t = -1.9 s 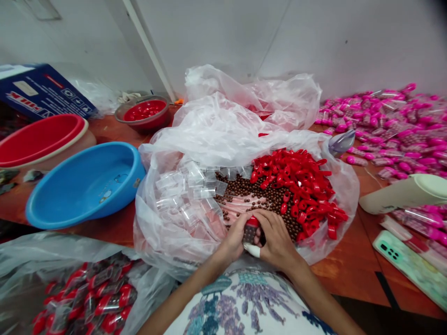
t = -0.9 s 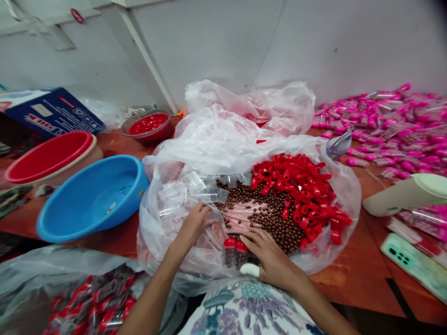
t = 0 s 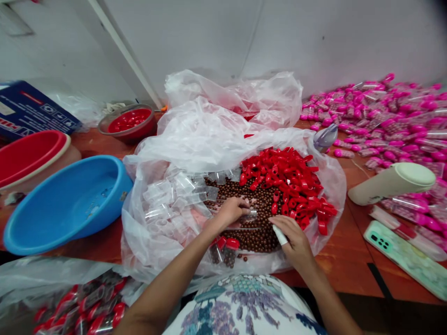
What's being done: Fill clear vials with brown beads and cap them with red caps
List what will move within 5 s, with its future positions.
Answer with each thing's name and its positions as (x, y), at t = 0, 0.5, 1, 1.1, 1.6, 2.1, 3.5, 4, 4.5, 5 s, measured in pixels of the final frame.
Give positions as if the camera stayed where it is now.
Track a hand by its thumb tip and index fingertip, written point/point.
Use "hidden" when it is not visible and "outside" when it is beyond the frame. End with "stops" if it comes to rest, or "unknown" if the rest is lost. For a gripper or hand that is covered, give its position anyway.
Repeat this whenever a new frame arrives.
clear plastic vial: (249, 214) (255, 214) (247, 219) (244, 218) (240, 218) (243, 223) (243, 230) (242, 228) (244, 229) (246, 229)
red plastic cap: (275, 205) (275, 205) (271, 197) (267, 197) (258, 203) (256, 202) (248, 218) stops
left hand: (249, 212)/(251, 209) (254, 213)/(256, 208) (244, 221)/(248, 211) (241, 224)/(243, 212) (239, 225)/(242, 210) (242, 229)/(244, 214) stops
right hand: (282, 235)/(269, 220) (288, 226)/(276, 213) (271, 204)/(272, 192) (271, 204)/(269, 192) (260, 211)/(259, 197) (255, 211)/(254, 200) (257, 225)/(250, 212) (244, 236)/(246, 211) (245, 239)/(245, 213) (257, 225)/(253, 213)

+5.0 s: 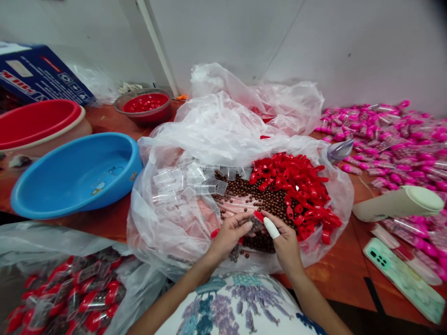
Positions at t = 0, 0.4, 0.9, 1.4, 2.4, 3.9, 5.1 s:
bead-filled vial with red cap: (235, 251) (235, 251) (235, 251) (235, 251) (235, 251) hidden (231, 242)
bead-filled vial with red cap: (216, 235) (216, 235) (216, 235) (216, 235) (216, 235) (216, 235) (223, 242)
clear plastic vial: (256, 225) (256, 227) (254, 227) (249, 237) (239, 232) (248, 237) (241, 246)
red plastic cap: (259, 216) (260, 217) (257, 217) (251, 226) (246, 218) (251, 223) (241, 235)
left hand: (254, 225)/(257, 214) (255, 227)/(256, 215) (254, 226)/(255, 214) (249, 217)/(259, 215) (238, 209)/(253, 227) (243, 214)/(259, 229) (239, 256)/(233, 225)
right hand: (267, 223)/(263, 211) (267, 225)/(264, 214) (251, 237)/(260, 214) (250, 246)/(252, 222) (271, 228)/(260, 221) (249, 246)/(255, 216) (240, 263)/(241, 225)

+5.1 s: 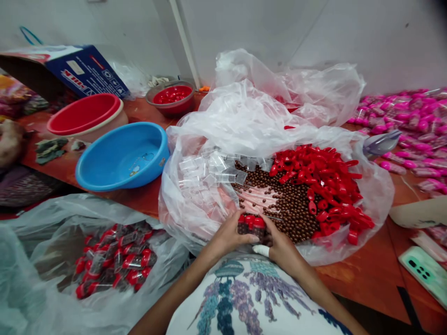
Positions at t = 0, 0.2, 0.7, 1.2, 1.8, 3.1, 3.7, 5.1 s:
bead-filled vial with red cap: (250, 226) (249, 226) (185, 234) hidden hidden hidden hidden hidden
bead-filled vial with red cap: (242, 225) (242, 226) (165, 243) hidden hidden hidden hidden hidden
clear plastic vial: (258, 232) (256, 230) (200, 234) hidden hidden hidden hidden hidden
red plastic cap: (259, 221) (258, 220) (198, 219) hidden hidden hidden hidden hidden
clear plastic vial: hidden hidden hidden hidden hidden hidden (261, 197) (285, 206)
left hand: (256, 240)/(251, 212) (261, 241)/(254, 210) (191, 239)/(192, 215) unknown
right hand: (257, 247)/(259, 213) (256, 245)/(261, 211) (243, 260)/(249, 218) (246, 246)/(249, 216) (251, 231)/(246, 222) (269, 211)/(268, 197) (321, 239)/(316, 227) (322, 225)/(318, 212)

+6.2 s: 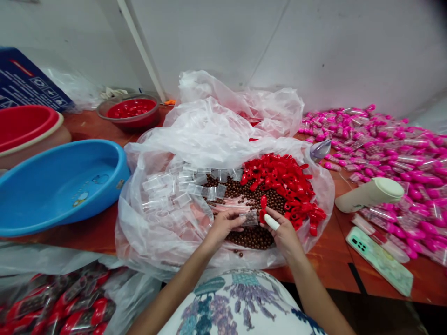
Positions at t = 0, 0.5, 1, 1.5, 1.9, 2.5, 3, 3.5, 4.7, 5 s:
clear plastic vial: (250, 220) (250, 219) (252, 222) (243, 238) (241, 240) (230, 229) (235, 231) (239, 232) (240, 245) (240, 236)
red plastic cap: (263, 211) (258, 209) (254, 210) (243, 223) (243, 226) (231, 215) (239, 216) (242, 218) (241, 232) (243, 224)
left hand: (248, 218)/(248, 214) (249, 221)/(248, 215) (251, 227)/(246, 222) (241, 211)/(254, 222) (239, 213)/(255, 230) (224, 204)/(238, 202) (236, 213)/(242, 208) (238, 213)/(246, 211) (242, 222)/(250, 218) (227, 217)/(233, 216)
right hand: (266, 216)/(264, 206) (260, 221)/(258, 209) (250, 231)/(258, 207) (245, 245)/(245, 225) (247, 245)/(244, 224) (268, 227)/(256, 219) (263, 223)/(254, 218) (245, 239)/(239, 226) (242, 252)/(239, 228) (243, 245)/(244, 221)

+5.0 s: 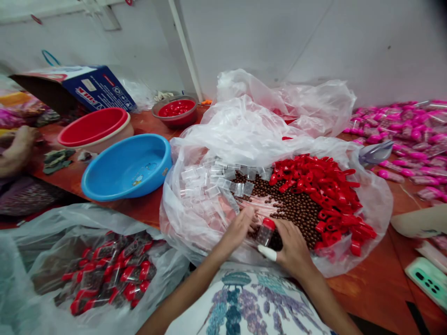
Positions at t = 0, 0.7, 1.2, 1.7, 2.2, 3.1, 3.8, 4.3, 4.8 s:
clear plastic vial: (265, 234) (248, 235) stops
red plastic cap: (269, 223) (239, 228) stops
clear plastic vial: hidden (241, 209) (252, 224) (268, 233) (282, 238) (277, 224) (279, 228) (276, 229) (278, 233)
red plastic cap: hidden hidden hidden hidden hidden (325, 211) (297, 212) (280, 218) (281, 219)
left hand: (254, 213)/(260, 213) (246, 213)/(247, 201) (252, 222)/(253, 217) (268, 233)/(265, 227) (280, 237)/(280, 231) (276, 227)/(271, 222) (279, 232)/(277, 225) (281, 235)/(278, 227) (282, 236)/(280, 227)
right hand: (268, 244)/(271, 220) (267, 249)/(254, 232) (299, 246)/(290, 241) (305, 248)/(296, 242) (323, 250)/(314, 241) (319, 212)/(323, 208) (302, 222)/(300, 211) (292, 232)/(286, 218) (292, 231)/(286, 219)

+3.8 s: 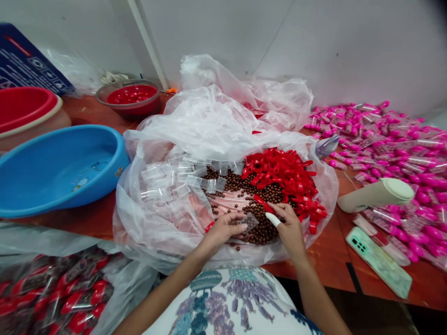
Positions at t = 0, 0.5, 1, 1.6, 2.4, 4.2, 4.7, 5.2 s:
clear plastic vial: (249, 222) (247, 223) (248, 227) (248, 223) (235, 239) hidden hidden hidden
red plastic cap: (265, 205) (250, 212) (250, 213) (250, 210) (239, 226) hidden hidden hidden
clear plastic vial: hidden hidden hidden hidden hidden (233, 199) (253, 209) (258, 212)
left hand: (249, 226)/(248, 219) (251, 229)/(249, 221) (251, 230)/(250, 221) (251, 229)/(247, 219) (239, 218)/(249, 226) (239, 200)/(239, 193) (254, 207)/(255, 203) (259, 208)/(257, 205)
right hand: (270, 214)/(268, 203) (261, 224)/(255, 211) (261, 223)/(256, 213) (248, 234)/(256, 209) (242, 246)/(246, 219) (278, 234)/(270, 223) (286, 232)/(280, 221) (291, 226)/(285, 215)

